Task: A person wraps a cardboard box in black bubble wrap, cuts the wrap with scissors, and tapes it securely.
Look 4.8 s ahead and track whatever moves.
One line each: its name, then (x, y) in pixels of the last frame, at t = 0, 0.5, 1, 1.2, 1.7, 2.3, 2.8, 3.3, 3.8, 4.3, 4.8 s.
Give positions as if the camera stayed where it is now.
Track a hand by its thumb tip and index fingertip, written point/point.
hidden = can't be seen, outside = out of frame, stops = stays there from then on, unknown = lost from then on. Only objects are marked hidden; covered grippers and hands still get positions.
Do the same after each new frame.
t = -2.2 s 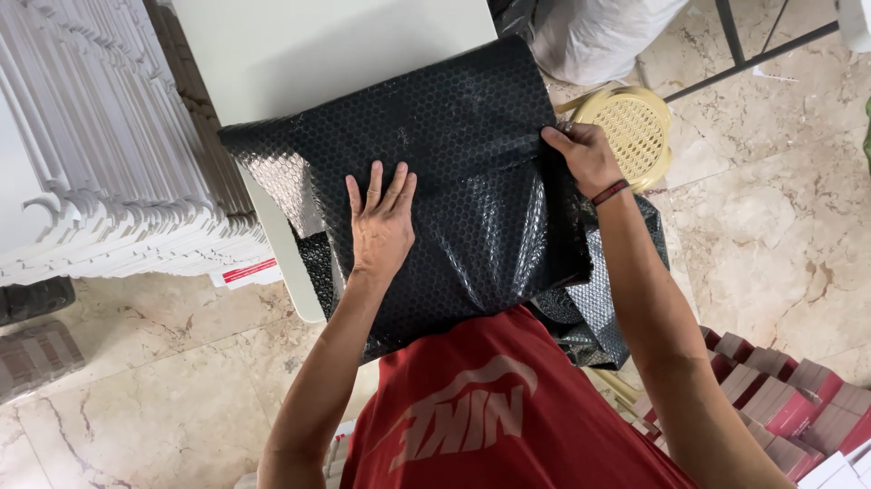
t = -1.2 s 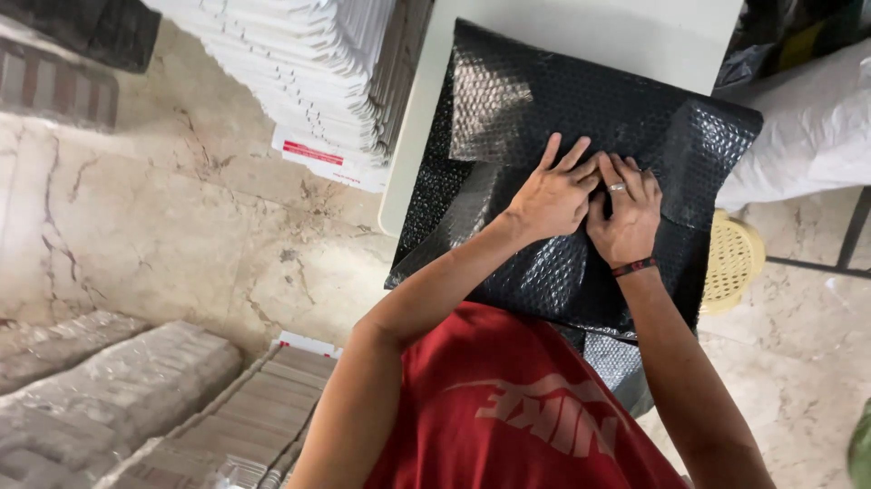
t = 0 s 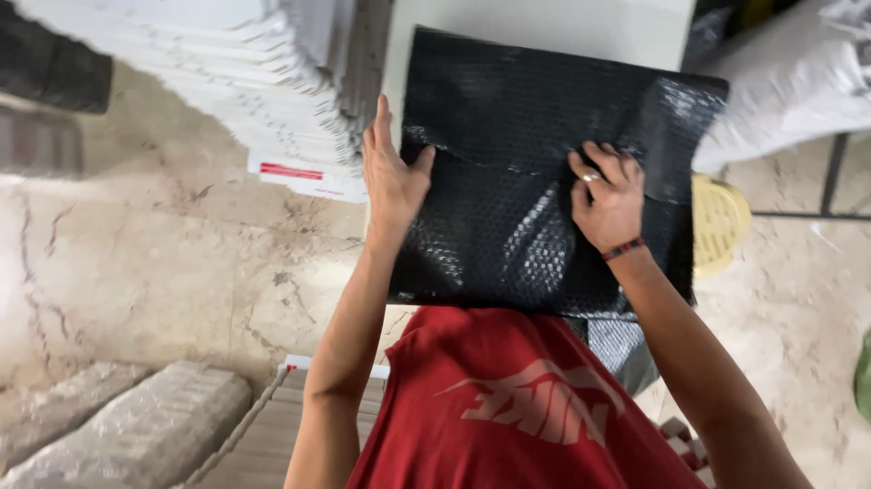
black bubble-wrapped box: (547, 177) (550, 185) (549, 177) (549, 180) (551, 182) (554, 182) (543, 180) (547, 180) (535, 191) (546, 185) (543, 187)
blue and orange tape dispenser: hidden hidden hidden hidden hidden hidden hidden hidden hidden outside (612, 201)
left hand: (441, 157)/(404, 110) (543, 171)/(562, 159) (541, 175)/(557, 163) (538, 178)/(560, 167) (537, 177)/(561, 165) (534, 183)/(555, 166) (535, 183)/(558, 167) (549, 203)/(565, 168) (531, 210)/(555, 173) (550, 204)/(568, 176) (551, 216)/(562, 181)
right hand: (584, 179)/(573, 156) (580, 188)/(574, 163) (537, 218)/(556, 187) (534, 218)/(553, 187) (577, 193)/(574, 160) (552, 221)/(563, 194) (572, 192)/(578, 166) (574, 203)/(577, 168) unknown

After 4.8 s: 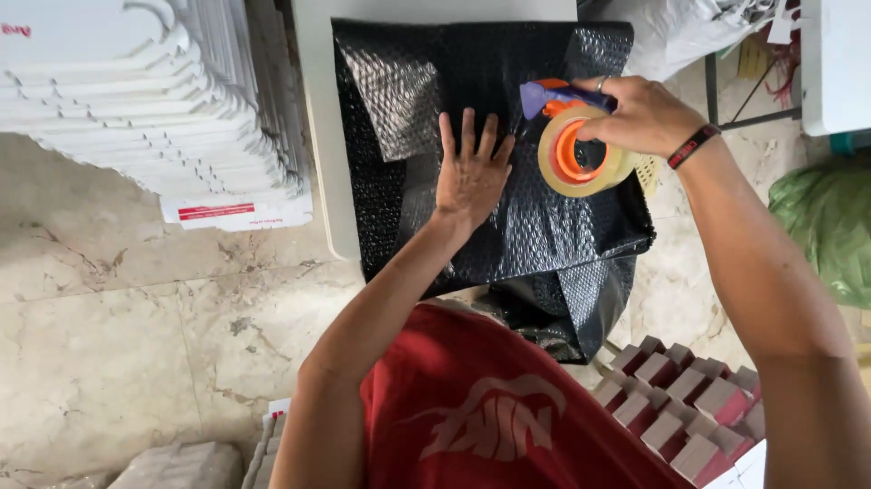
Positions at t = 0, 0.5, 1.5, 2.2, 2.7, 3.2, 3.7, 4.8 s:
blue and orange tape dispenser: (577, 136) (542, 154) (560, 226) (591, 204) (640, 292) (550, 262) (495, 202) (486, 226)
left hand: (511, 174)/(511, 139) (511, 170)/(509, 141) (491, 169)/(535, 132) (514, 182)/(551, 174) (531, 281)/(540, 254) (528, 215)/(517, 227) (482, 120)/(481, 122) (457, 155)/(493, 130)
right hand: (579, 137)/(572, 90) (551, 148)/(540, 101) (550, 218)/(564, 182) (556, 177)/(583, 187) (638, 272)/(631, 266) (536, 291)/(559, 239) (488, 217)/(519, 175) (482, 223)/(505, 195)

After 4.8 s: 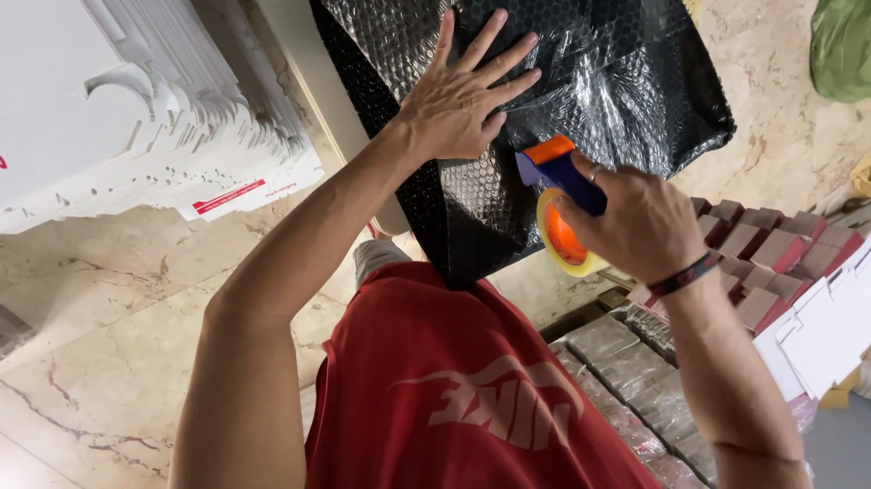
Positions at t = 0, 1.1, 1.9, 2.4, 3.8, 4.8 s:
black bubble-wrapped box: (531, 88) (539, 80) (539, 80) (539, 80) (515, 77) (531, 58)
blue and orange tape dispenser: (565, 201) (726, 251) (719, 246) (712, 164) (735, 70) (753, 119)
left hand: (505, 114)/(544, 72) (558, 247)/(582, 200) (714, 222)/(676, 195) (662, 88)/(656, 87) (648, 106)/(668, 56) (664, 131)/(654, 126)
right hand: (563, 203)/(577, 157) (713, 216)/(691, 206) (702, 267)/(733, 232) (691, 199)/(731, 145) (703, 68)/(734, 67) (751, 144)/(759, 104)

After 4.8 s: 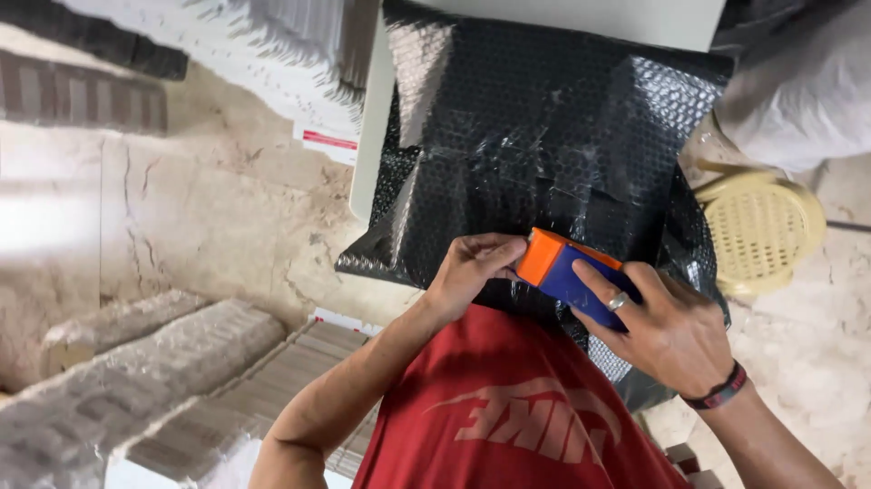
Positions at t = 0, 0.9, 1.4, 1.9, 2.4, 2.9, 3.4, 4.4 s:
black bubble-wrapped box: (538, 163) (538, 163) (538, 163) (519, 157) (524, 170) (523, 178) (530, 187) (373, 177)
blue and orange tape dispenser: (578, 278) (554, 183) (530, 174) (528, 171) (544, 181) (685, 214) (743, 227) (445, 263)
left hand: (519, 244)/(529, 243) (413, 138)/(411, 146) (420, 141)/(418, 144) (373, 174)/(360, 138) (504, 139)/(482, 92) (499, 137)/(479, 97) (613, 175)/(607, 115) (429, 220)/(441, 215)
right hand: (577, 306)/(579, 262) (561, 208)/(552, 162) (535, 206)/(523, 156) (533, 205)/(525, 158) (558, 214)/(541, 158) (698, 244)/(685, 197) (695, 200)/(706, 176) (449, 294)/(433, 250)

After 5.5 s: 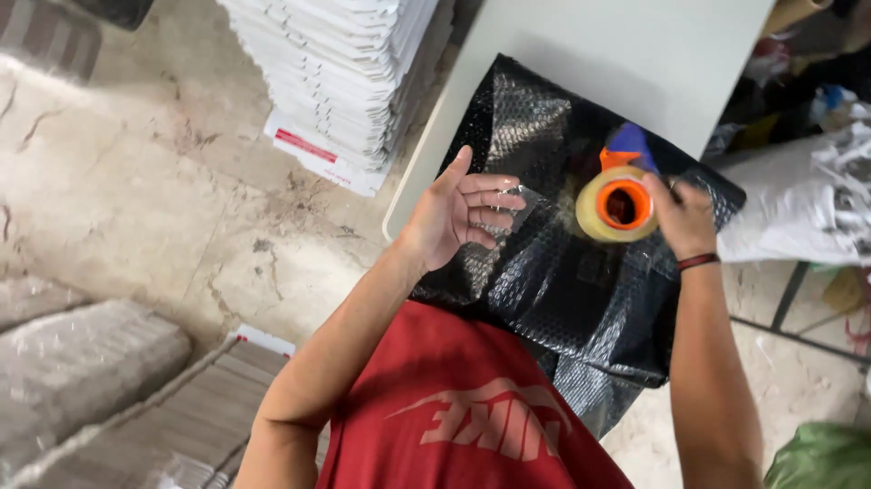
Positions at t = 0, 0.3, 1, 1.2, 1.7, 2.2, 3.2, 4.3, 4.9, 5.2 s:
black bubble-wrapped box: (565, 224) (565, 224) (555, 223) (544, 220) (545, 220) (544, 215) (553, 213) (548, 217) (581, 240) (614, 256)
left hand: (467, 152)/(518, 187) (471, 167)/(527, 208) (454, 207)/(433, 189) (458, 209)/(449, 203) (492, 227)/(491, 220) (504, 219)/(512, 207) (504, 213)/(508, 210) (503, 223)/(490, 192) (513, 228)/(505, 207) (516, 253)/(523, 227)
right hand: (661, 178)/(661, 184) (560, 223)/(555, 209) (462, 177)/(477, 181) (458, 189)/(496, 205) (463, 180)/(487, 195) (476, 180)/(494, 176) (504, 196)/(512, 196) (510, 191)/(523, 192) (488, 195)/(490, 186) (537, 268)/(534, 244)

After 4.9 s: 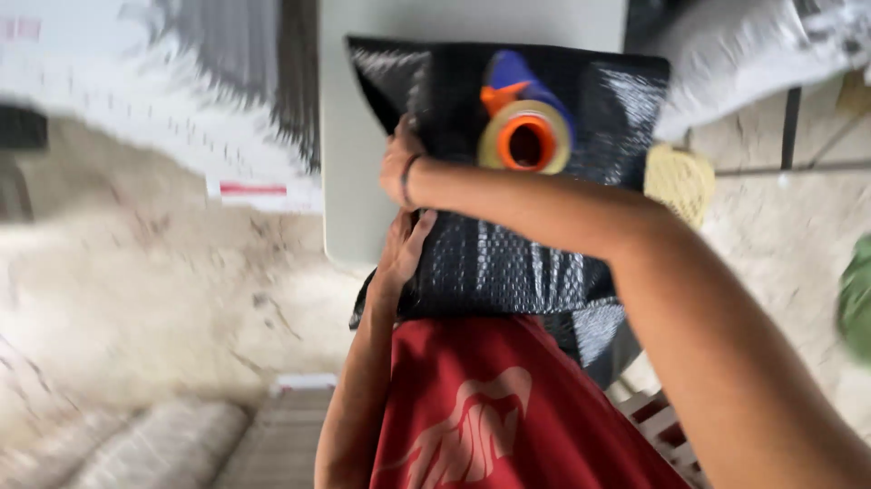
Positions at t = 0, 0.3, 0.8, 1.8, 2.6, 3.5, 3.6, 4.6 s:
black bubble-wrapped box: (514, 183) (548, 193) (601, 201) (563, 202) (512, 193) (511, 176) stops
blue and orange tape dispenser: (524, 125) (524, 125) (524, 125) (524, 125) (524, 125) (524, 125) (524, 125) (572, 222)
left hand: (430, 208)/(420, 186) (434, 237)/(432, 206) (643, 148)/(714, 136) (641, 221)/(623, 198) (562, 204)/(543, 190) (585, 115)/(591, 81) (538, 117)/(530, 89) (543, 175)/(537, 174)
right hand: (395, 182)/(399, 169) (445, 253)/(429, 231) (623, 296)/(665, 272) (584, 221)/(604, 209) (561, 216)/(571, 208) (621, 167)/(643, 136) (587, 153)/(615, 116) (578, 243)/(579, 192)

